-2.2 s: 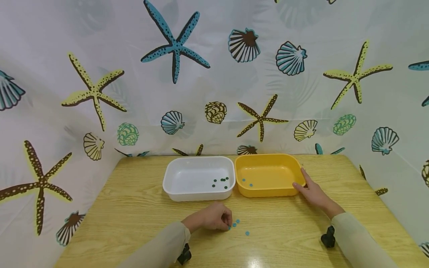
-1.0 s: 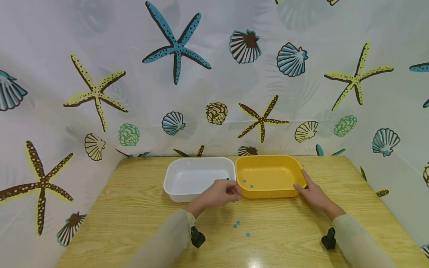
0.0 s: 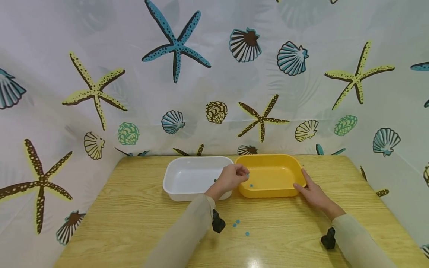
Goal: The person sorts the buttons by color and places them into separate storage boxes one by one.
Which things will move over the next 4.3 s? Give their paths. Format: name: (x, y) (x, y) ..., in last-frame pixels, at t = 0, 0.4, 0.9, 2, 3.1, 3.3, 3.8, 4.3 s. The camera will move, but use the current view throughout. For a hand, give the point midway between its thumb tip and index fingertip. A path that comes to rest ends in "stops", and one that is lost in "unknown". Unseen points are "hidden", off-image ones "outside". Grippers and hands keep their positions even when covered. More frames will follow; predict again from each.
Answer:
left hand: (234, 171) (236, 169) (237, 169) (236, 166) (235, 167) (233, 173) (227, 196) (220, 213)

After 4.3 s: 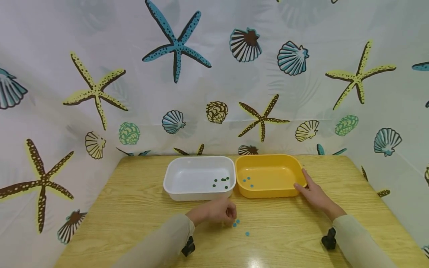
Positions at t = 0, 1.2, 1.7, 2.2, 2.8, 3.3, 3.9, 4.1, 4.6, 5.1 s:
small blue button: (235, 225) (235, 225) (234, 225) (236, 216) (239, 205) (249, 189) (256, 181) (257, 179) (260, 177) (262, 176)
left hand: (221, 212) (222, 216) (221, 215) (218, 208) (226, 198) (235, 185) (242, 176) (243, 175) (246, 174) (247, 173)

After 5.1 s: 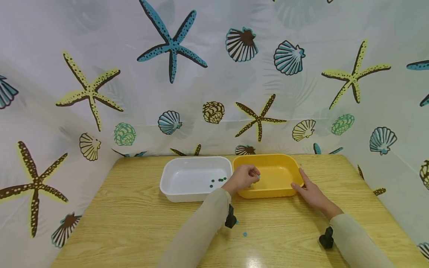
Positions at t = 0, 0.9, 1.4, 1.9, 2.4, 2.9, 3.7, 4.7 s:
small blue button: (259, 176) (259, 186) stops
left hand: (244, 173) (244, 170) (234, 177) (225, 195) (223, 211) stops

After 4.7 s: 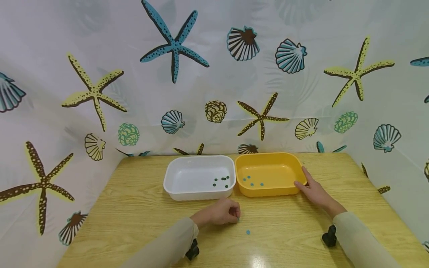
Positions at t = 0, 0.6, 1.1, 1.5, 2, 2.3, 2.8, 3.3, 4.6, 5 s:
small blue button: (238, 220) (241, 206) (248, 197) (255, 189) (258, 181) (258, 180) (259, 177) (261, 173) (256, 180) (256, 180)
left hand: (225, 210) (228, 199) (235, 191) (239, 184) (243, 176) (243, 176) (244, 172) (246, 169) (243, 167) (238, 179)

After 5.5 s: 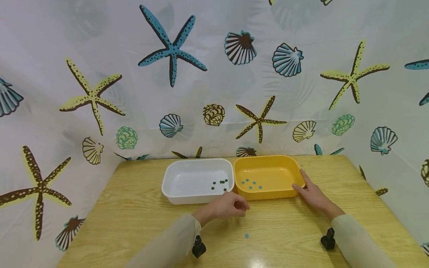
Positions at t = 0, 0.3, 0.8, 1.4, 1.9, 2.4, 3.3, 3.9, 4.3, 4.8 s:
small blue button: (247, 236) (247, 236) (247, 236) (248, 235) (246, 233) (246, 218) (252, 178) (256, 177) (263, 176) (264, 173)
left hand: (233, 204) (232, 217) (234, 224) (233, 225) (232, 223) (232, 210) (238, 175) (242, 173) (248, 173) (250, 170)

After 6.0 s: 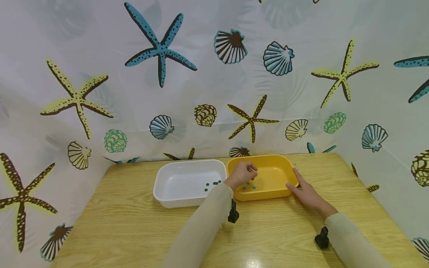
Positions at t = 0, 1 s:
left hand: (242, 169) (225, 176)

